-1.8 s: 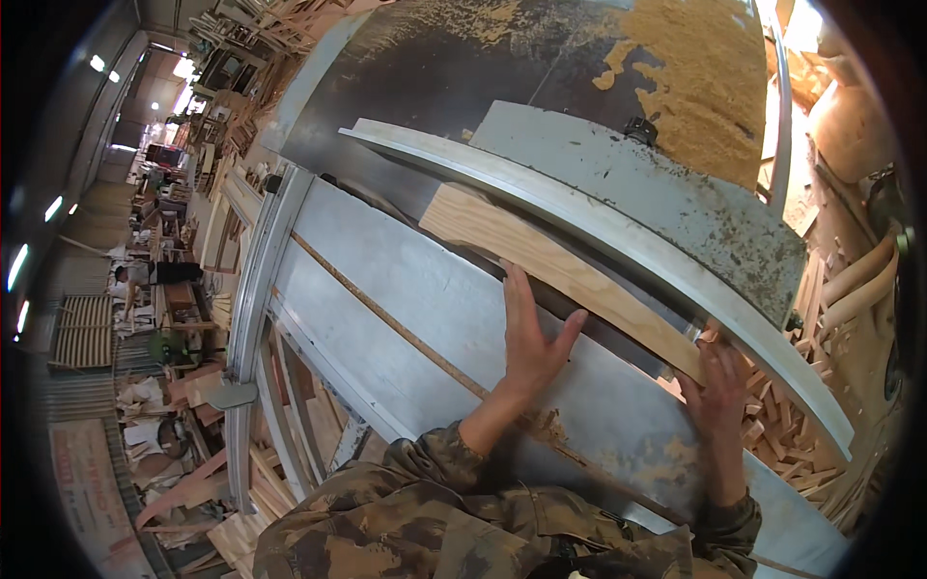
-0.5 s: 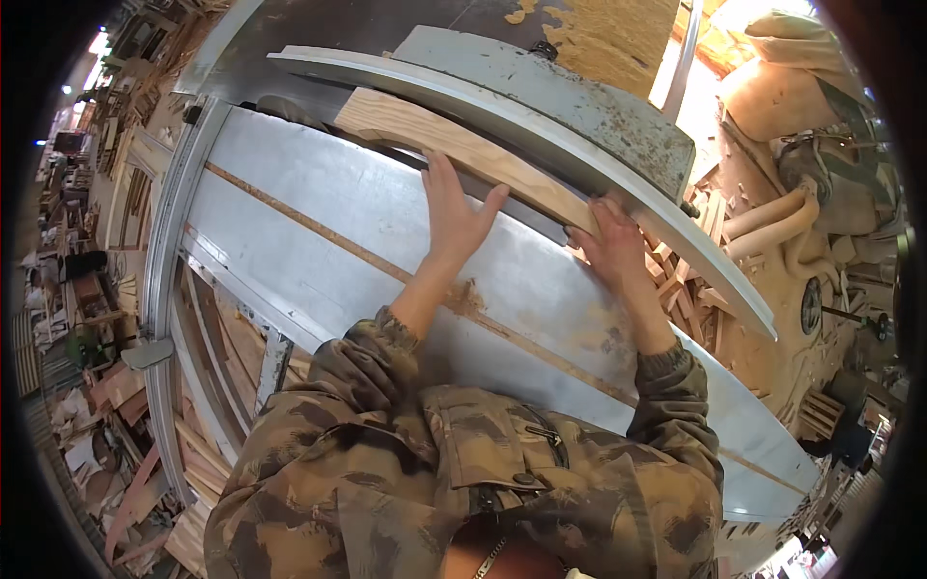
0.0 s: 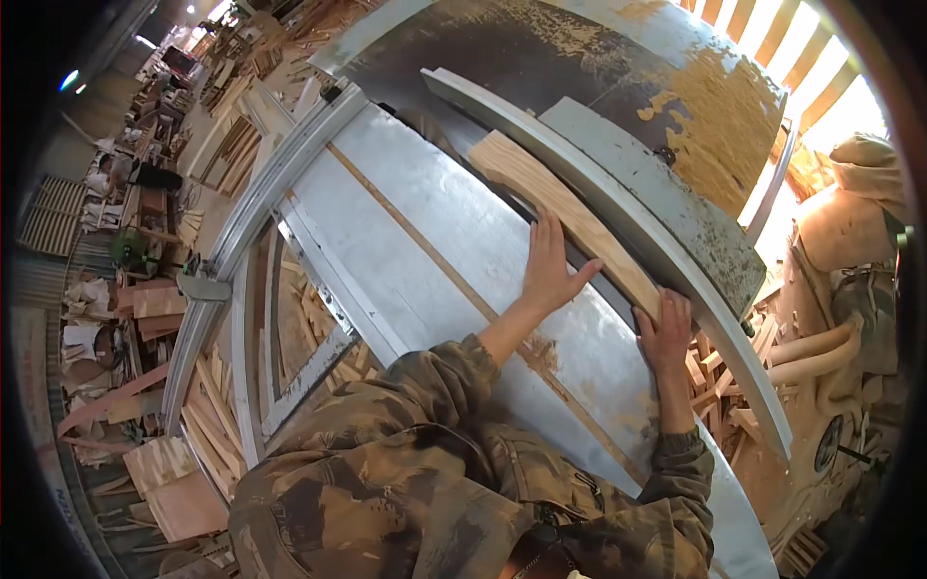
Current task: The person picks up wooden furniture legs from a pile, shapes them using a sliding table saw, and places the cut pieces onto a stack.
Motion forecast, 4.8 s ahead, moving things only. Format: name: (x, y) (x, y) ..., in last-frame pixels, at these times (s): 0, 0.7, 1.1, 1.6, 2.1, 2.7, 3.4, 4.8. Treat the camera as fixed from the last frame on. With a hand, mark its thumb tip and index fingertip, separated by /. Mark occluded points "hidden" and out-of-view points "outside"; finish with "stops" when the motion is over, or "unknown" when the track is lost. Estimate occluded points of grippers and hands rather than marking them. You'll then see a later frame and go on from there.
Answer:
tapered wooden furniture leg: (572, 214) (564, 217) (559, 219) (556, 211) (554, 197) (551, 194) (544, 188) (523, 170)
left hand: (600, 266)/(549, 212) (589, 273)/(548, 214) (579, 268)/(538, 215) (582, 261)/(537, 208) (593, 252)/(538, 202) stops
right hand: (641, 310)/(661, 289) (635, 314)/(651, 287) (631, 317)/(646, 287) (629, 310)/(645, 279) (628, 297)/(644, 267) (623, 285)/(639, 257) (615, 277)/(630, 248) (597, 251)/(612, 224)

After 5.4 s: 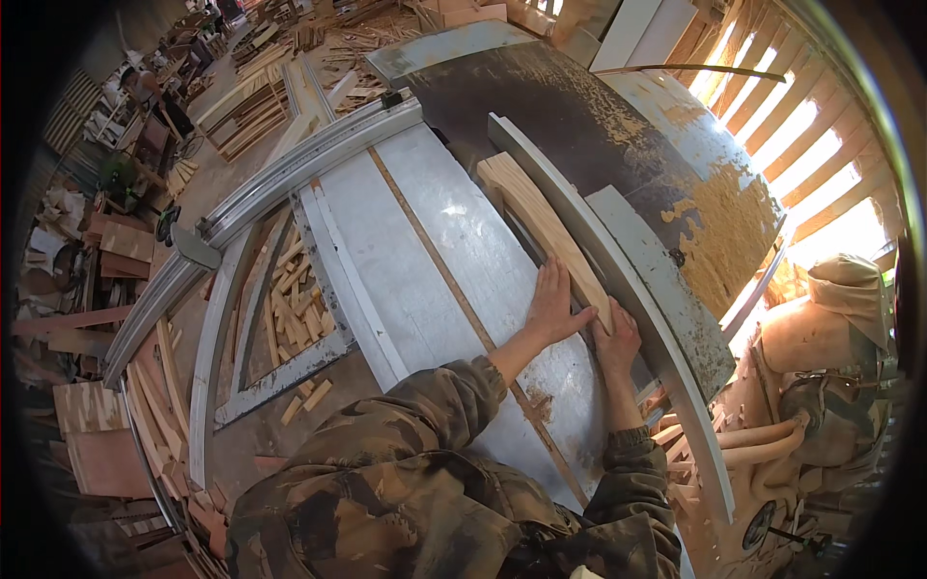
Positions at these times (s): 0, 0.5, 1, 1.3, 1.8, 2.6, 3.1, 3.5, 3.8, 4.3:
tapered wooden furniture leg: (552, 232) (546, 226) (544, 226) (548, 227) (546, 225) (542, 222) (544, 220) (545, 220) (554, 227) (572, 254)

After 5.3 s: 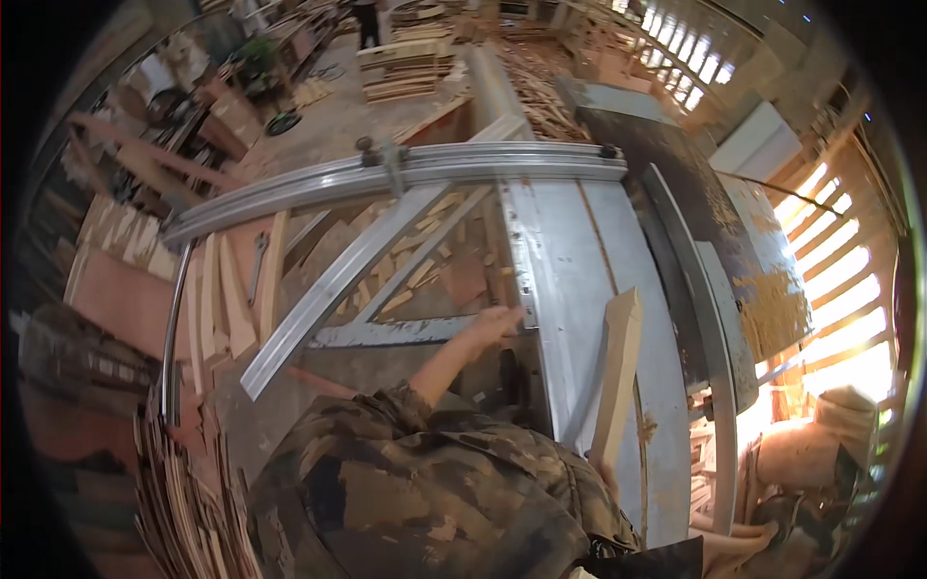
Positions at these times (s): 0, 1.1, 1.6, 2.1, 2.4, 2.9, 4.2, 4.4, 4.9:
tapered wooden furniture leg: (618, 376) (238, 310) (261, 308) (225, 286) (192, 291) (205, 280) (199, 283) hidden hidden
left hand: (523, 311)/(516, 312) (191, 308)/(216, 298) (223, 350)/(229, 337) (215, 360)/(225, 343) (197, 313)/(212, 313) (202, 313)/(226, 306) (206, 327)/(198, 321) (232, 305)/(230, 293) (390, 389)/(405, 381)
right hand: (596, 460)/(586, 460) (324, 383)/(318, 349) (327, 342)/(317, 310) (233, 222)/(191, 201) (251, 284)/(244, 252) (229, 347)/(239, 320) (421, 402)/(431, 398) (418, 445)/(429, 438) (418, 531)/(417, 532)

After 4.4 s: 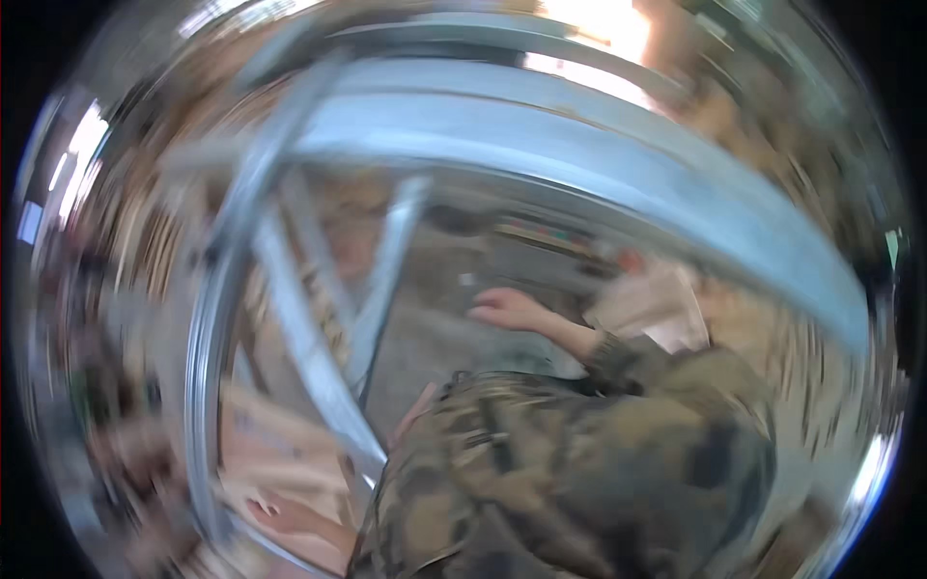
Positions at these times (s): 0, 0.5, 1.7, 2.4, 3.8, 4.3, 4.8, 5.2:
tapered wooden furniture leg: hidden hidden (689, 366) (431, 118) (400, 113) (446, 133) (492, 84) (457, 35)
metal sliding saw table with crosscut fence: (536, 127) (536, 127) (536, 127) (536, 127) (413, 122) (435, 137) (420, 126) (391, 115)
left hand: (274, 462)/(263, 460) (404, 304)/(402, 289) (430, 283)/(430, 273) (344, 254)/(343, 234) (275, 166)/(289, 170) (293, 173)/(296, 184) (279, 166)/(276, 180) (291, 162)/(278, 180)
right hand: (479, 314)/(478, 304) (580, 370)/(581, 373) (617, 407)/(622, 409) (412, 212)/(428, 200) (489, 94)/(474, 64) (540, 130)/(525, 91) (577, 109)/(570, 76) (517, 53)/(517, 33)

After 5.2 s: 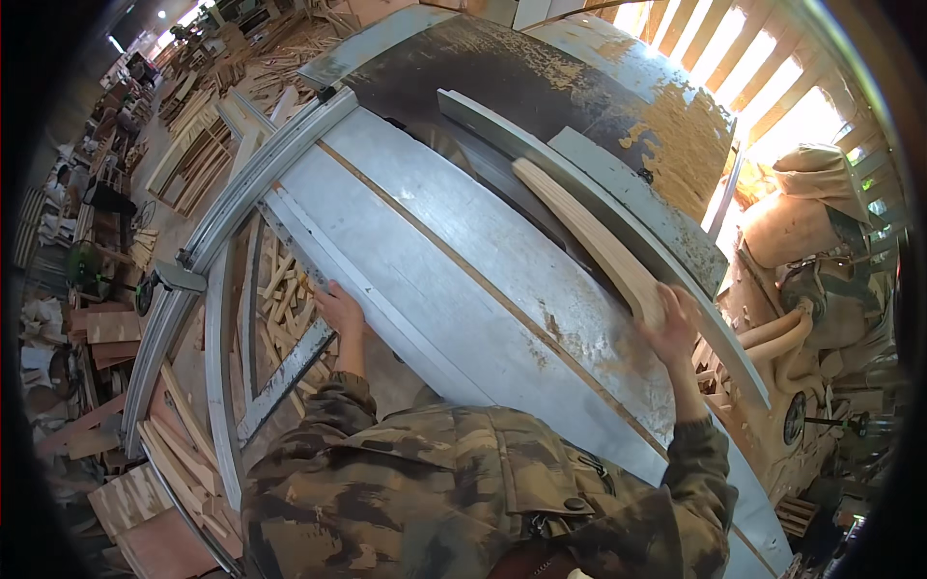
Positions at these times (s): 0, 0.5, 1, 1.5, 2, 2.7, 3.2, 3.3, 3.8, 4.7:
tapered wooden furniture leg: (594, 236) (569, 215) (538, 189) (517, 176) (517, 179) (495, 167) (491, 171) (493, 173) (495, 178) (486, 163)
metal sliding saw table with crosscut fence: (466, 268) (455, 258) (445, 251) stops
left hand: (331, 280)/(312, 285) (327, 275)/(312, 282) (317, 253)/(306, 261) (310, 261)/(303, 269) (311, 262)/(303, 271) (368, 109)/(374, 119) (395, 101)/(405, 120) (394, 102)/(405, 119) (388, 102)/(398, 116) (403, 97)/(407, 113)
right hand: (640, 318)/(659, 288) (630, 308)/(641, 273) (594, 270)/(609, 242) (557, 246)/(569, 217) (589, 215)/(578, 208) (572, 204)/(561, 196) (570, 199)/(564, 194) (571, 199)/(563, 193) (580, 211)/(571, 191) (564, 201)/(553, 188)

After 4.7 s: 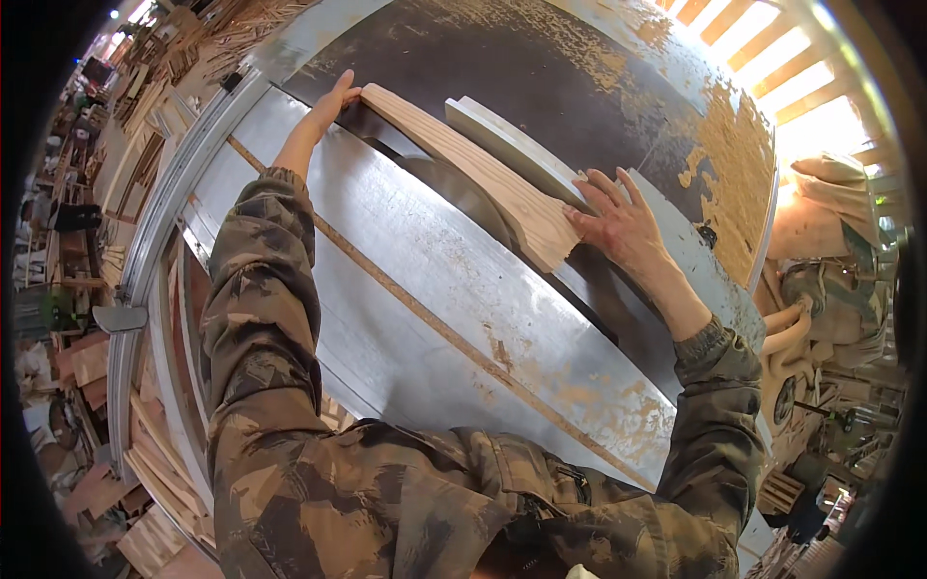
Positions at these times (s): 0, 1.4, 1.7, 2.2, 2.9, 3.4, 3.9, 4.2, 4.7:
tapered wooden furniture leg: (472, 165) (465, 154) (462, 152) (459, 157) (460, 155) (449, 148) (448, 146) stops
left hand: (352, 71)/(363, 89) (364, 92)/(357, 87) (365, 94)/(356, 86) (360, 94)/(349, 86) (365, 94)/(351, 84) (361, 91)/(344, 80) (369, 94)/(343, 79) (375, 97)/(337, 78) (379, 96)/(338, 75)
right hand: (584, 232)/(570, 212) (570, 216)/(554, 196) (567, 213)/(552, 194) (564, 217)/(556, 192) (565, 207)/(548, 196) (559, 204)/(542, 191) (550, 193)/(537, 186) (546, 190)/(534, 182) (538, 187)/(527, 176)

